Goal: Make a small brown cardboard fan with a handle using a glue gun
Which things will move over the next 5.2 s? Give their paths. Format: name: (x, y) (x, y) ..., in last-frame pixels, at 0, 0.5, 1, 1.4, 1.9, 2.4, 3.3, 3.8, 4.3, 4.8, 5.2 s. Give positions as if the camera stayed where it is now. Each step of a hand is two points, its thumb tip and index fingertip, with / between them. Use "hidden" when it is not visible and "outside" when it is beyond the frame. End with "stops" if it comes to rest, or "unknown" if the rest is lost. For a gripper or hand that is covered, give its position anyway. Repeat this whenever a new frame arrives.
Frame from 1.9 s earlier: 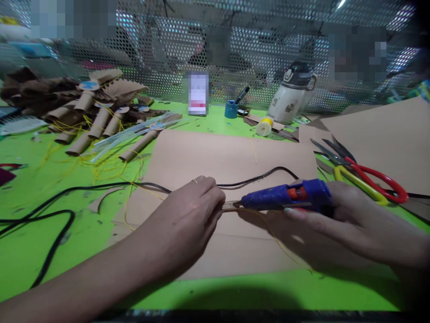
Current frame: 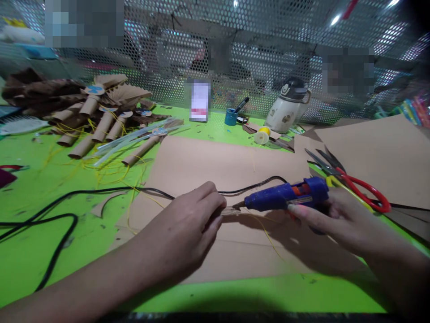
blue hot glue gun: (292, 195) (293, 197) (291, 197) (299, 195) (300, 195) (298, 197) (303, 192) (306, 188) (307, 190) (311, 188) (312, 189)
folded brown cardboard fan with yellow string: (227, 211) (227, 211) (227, 212) (228, 213) (228, 213) (227, 211) (229, 210) (229, 213) (238, 209) (240, 210) (241, 210)
left hand: (222, 213)/(225, 220) (222, 214)/(225, 221) (223, 215)/(226, 220) (225, 213)/(226, 220) (224, 214)/(225, 221) (225, 212)/(226, 220) (224, 212)/(226, 218) (229, 212)/(227, 220) (221, 227)/(236, 219) (222, 227)/(241, 218) (221, 227)/(237, 215)
right hand: (292, 215)/(294, 218) (292, 216)/(297, 221) (291, 215)/(301, 226) (300, 212)/(307, 218) (300, 212)/(314, 222) (296, 215)/(305, 222) unknown

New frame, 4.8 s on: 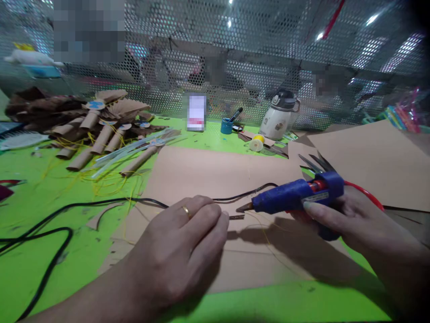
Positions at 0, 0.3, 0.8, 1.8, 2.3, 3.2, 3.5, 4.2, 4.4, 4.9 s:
folded brown cardboard fan with yellow string: (233, 217) (234, 218) (233, 218) (234, 217) (233, 217) (232, 215) (231, 216) (232, 216) (230, 215) (228, 210)
left hand: (215, 235)/(234, 226) (215, 235)/(231, 223) (215, 232)/(233, 222) (216, 232)/(235, 223) (212, 229)/(233, 222) (212, 231)/(231, 224) (210, 238)/(228, 223) (213, 237)/(229, 221) (210, 236)/(227, 218) (212, 226)/(225, 217)

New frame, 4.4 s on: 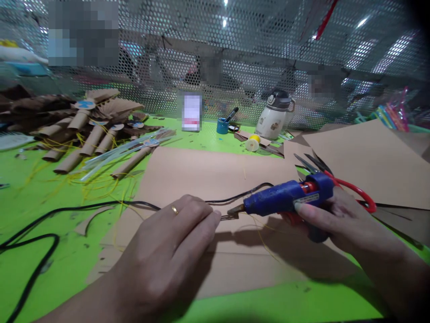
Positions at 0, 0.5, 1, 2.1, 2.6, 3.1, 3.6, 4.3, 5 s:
blue hot glue gun: (292, 196) (298, 189) (306, 202) (297, 206) (295, 207) (294, 206) (293, 202) (295, 207) (288, 209)
folded brown cardboard fan with yellow string: (225, 217) (223, 212) (224, 238) (224, 248) (224, 247) (224, 243) (224, 242) (223, 246) (224, 249)
left hand: (206, 239)/(222, 221) (207, 230)/(221, 219) (228, 238)/(224, 236) (226, 253)/(224, 250) (225, 251)/(224, 250) (223, 248)/(222, 247) (225, 248)/(222, 247) (225, 251)/(222, 250) (226, 253)/(224, 252)
right hand: (296, 212)/(292, 223) (301, 203)/(291, 207) (312, 221)/(306, 223) (300, 222)/(300, 225) (300, 225)/(300, 225) (297, 223)/(295, 224) (298, 220)/(301, 227) (304, 223)/(300, 228) (297, 223)/(295, 228)

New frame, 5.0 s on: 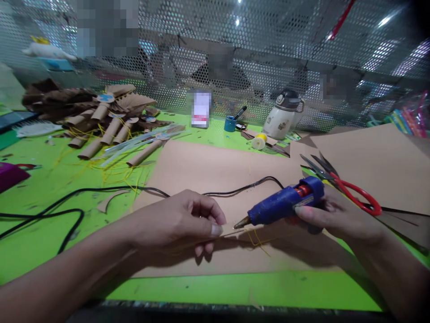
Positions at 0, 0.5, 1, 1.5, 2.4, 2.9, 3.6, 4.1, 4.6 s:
blue hot glue gun: (289, 201) (295, 201) (299, 197) (297, 193) (297, 199) (299, 199) (294, 197) (290, 199) (295, 196)
folded brown cardboard fan with yellow string: (227, 231) (226, 228) (227, 224) (220, 216) (222, 226) (222, 226) (223, 225) (224, 229) (223, 224)
left hand: (228, 233)/(226, 234) (229, 228)/(216, 219) (228, 232)/(218, 223) (232, 228)/(216, 219) (218, 240)/(215, 231) (219, 237)/(215, 231) (216, 238)/(215, 230) stops
right hand: (297, 213)/(294, 220) (305, 213)/(300, 219) (308, 211)/(301, 209) (302, 206)/(296, 209) (300, 214)/(297, 217) (302, 215)/(300, 217) (296, 211)/(291, 215) (292, 213)/(286, 216) (299, 211)/(291, 212)

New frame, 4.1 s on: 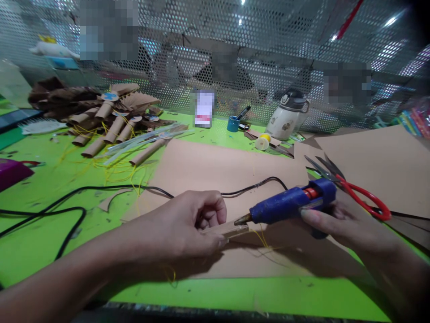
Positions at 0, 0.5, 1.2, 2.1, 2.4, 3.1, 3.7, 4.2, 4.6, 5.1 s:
blue hot glue gun: (296, 201) (302, 198) (300, 202) (305, 198) (306, 198) (302, 200) (308, 199) (306, 172) (303, 154) (272, 137)
left hand: (222, 243)/(220, 233) (221, 242)/(219, 232) (225, 240)/(219, 233) (227, 240)/(219, 236) (224, 243)/(218, 234) (227, 236)/(217, 230) (231, 234)/(217, 232) unknown
right hand: (299, 216)/(292, 219) (307, 214)/(298, 214) (307, 217)/(300, 217) (308, 211)/(301, 210) (310, 212)/(301, 211) (306, 215)/(298, 218) (313, 212)/(312, 213) (321, 180)/(305, 190) (310, 152)/(297, 161) (268, 148)/(268, 144)

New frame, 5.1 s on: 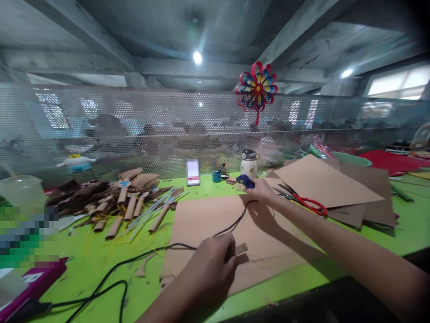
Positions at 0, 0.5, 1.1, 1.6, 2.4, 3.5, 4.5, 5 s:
blue hot glue gun: (246, 182) (237, 192) (224, 206) stops
folded brown cardboard fan with yellow string: (239, 249) (238, 245) (248, 237) (248, 223) (246, 217) (244, 220) (245, 223) (248, 225)
left hand: (232, 255)/(232, 264) (228, 251)/(229, 260) (245, 242)/(243, 245) (243, 228)/(242, 234) (241, 226)/(240, 228) (242, 226)/(240, 227) (241, 230)/(240, 232) (241, 231)/(242, 234)

